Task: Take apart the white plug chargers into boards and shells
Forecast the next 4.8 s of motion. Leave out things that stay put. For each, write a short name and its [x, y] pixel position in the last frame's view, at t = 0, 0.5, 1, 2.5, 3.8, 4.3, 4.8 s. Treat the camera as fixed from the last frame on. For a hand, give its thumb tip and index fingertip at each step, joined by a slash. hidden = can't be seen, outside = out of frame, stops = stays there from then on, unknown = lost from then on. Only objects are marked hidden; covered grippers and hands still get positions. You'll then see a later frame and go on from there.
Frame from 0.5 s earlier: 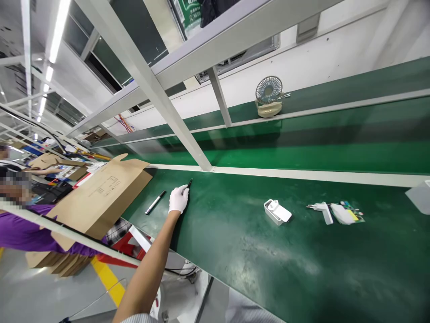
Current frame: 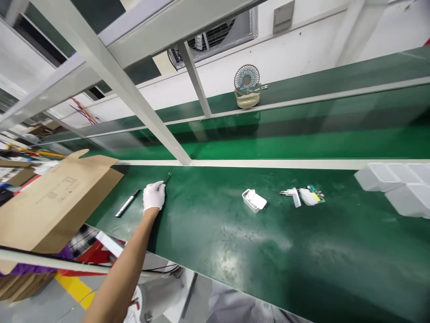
white charger shell: [253, 201] [253, 201] [251, 203] [256, 216] [242, 206] [243, 210] [248, 211]
left hand: [165, 185]/[164, 183] [193, 191]/[187, 182] [253, 211]/[257, 198] [249, 220]/[249, 210] [248, 214]/[245, 195] [255, 225]/[248, 197] [246, 214]/[249, 199]

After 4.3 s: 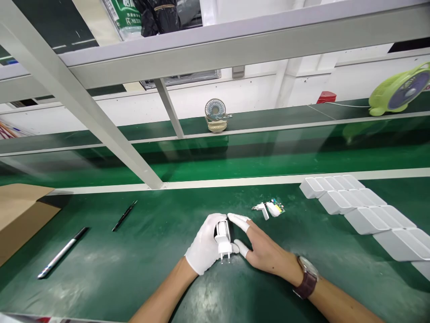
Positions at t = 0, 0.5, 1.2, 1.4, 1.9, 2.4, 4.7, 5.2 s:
blue-handled pliers: hidden hidden hidden hidden hidden hidden [219, 219] [357, 237]
left hand: [236, 248]/[226, 219] [226, 238]/[228, 221] [233, 252]/[228, 233] [225, 236]/[225, 238] [227, 237]/[231, 231] [227, 237]/[227, 230] [195, 242]/[204, 242] [212, 235]/[212, 205]
right hand: [238, 243]/[230, 217] [230, 245]/[224, 218] [229, 247]/[226, 218] [233, 242]/[226, 219] [235, 240]/[227, 220] [232, 242]/[228, 222] [237, 241]/[215, 206] [347, 233]/[329, 217]

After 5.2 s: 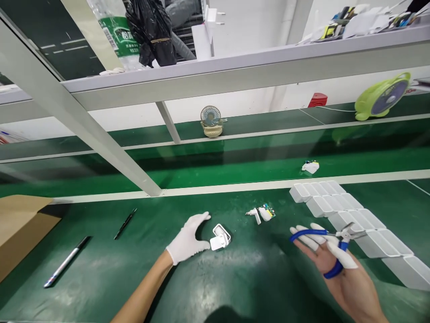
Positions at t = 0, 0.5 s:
white charger shell: [222, 235] [232, 245]
blue-handled pliers: [334, 240] [289, 232]
left hand: [210, 240]/[209, 211] [244, 259]/[238, 243]
right hand: [325, 236]/[312, 222] [282, 234]/[271, 226]

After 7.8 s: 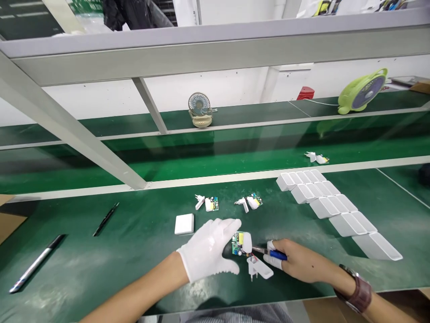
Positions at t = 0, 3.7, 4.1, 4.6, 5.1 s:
blue-handled pliers: [270, 253] outside outside outside hidden
circuit board with white plug cap: [243, 244] [229, 249] stops
circuit board with white plug cap: [211, 205] [211, 205] [211, 205] [228, 189] [261, 197]
circuit board with white plug cap: [320, 160] [241, 166] [238, 173] [253, 198] [275, 204]
left hand: [235, 265]/[240, 227] outside [182, 211]/[185, 198] [231, 195]/[231, 189] [270, 200]/[261, 196]
right hand: [273, 258]/[282, 262] [243, 177]/[244, 165] [235, 176]/[237, 165] [252, 206]/[248, 190] [290, 227]/[292, 202]

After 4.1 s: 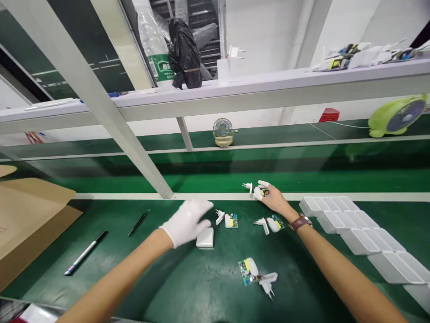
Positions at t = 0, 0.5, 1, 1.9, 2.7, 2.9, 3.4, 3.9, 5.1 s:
circuit board with white plug cap: [249, 271] [249, 271] [249, 271] [252, 261] [249, 261] [250, 261] [251, 268] [251, 272] [249, 267]
circuit board with white plug cap: [230, 220] [250, 205] [284, 217] [281, 221] stops
circuit board with white plug cap: [260, 191] [276, 218] [301, 226] stops
left hand: [209, 220]/[212, 209] [252, 212]/[252, 206] [295, 222]/[284, 217] [246, 285]/[242, 245] [245, 269]/[246, 243] [246, 271]/[246, 243] [240, 273]/[245, 250] [237, 274]/[244, 254] [239, 278]/[240, 248]
right hand: [257, 194]/[258, 182] [274, 227]/[270, 208] [318, 254]/[319, 227] [258, 272]/[249, 242] [257, 273]/[245, 247] [256, 273]/[245, 248] [258, 280]/[248, 253] [257, 283]/[246, 256] [253, 280]/[246, 248]

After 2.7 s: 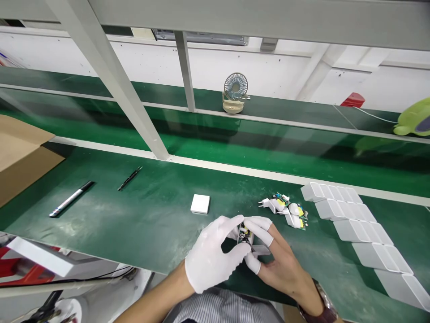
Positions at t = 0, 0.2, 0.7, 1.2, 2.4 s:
circuit board with white plug cap: [245, 234] [245, 235] [245, 241] [244, 244] [241, 238]
left hand: [239, 242]/[245, 218] [241, 244]/[246, 218] [233, 245]/[243, 225] [230, 244]/[241, 228] [230, 248]/[235, 221]
right hand: [252, 247]/[247, 224] [251, 247]/[246, 224] [252, 253]/[249, 230] [250, 256]/[247, 232] [244, 251]/[242, 222]

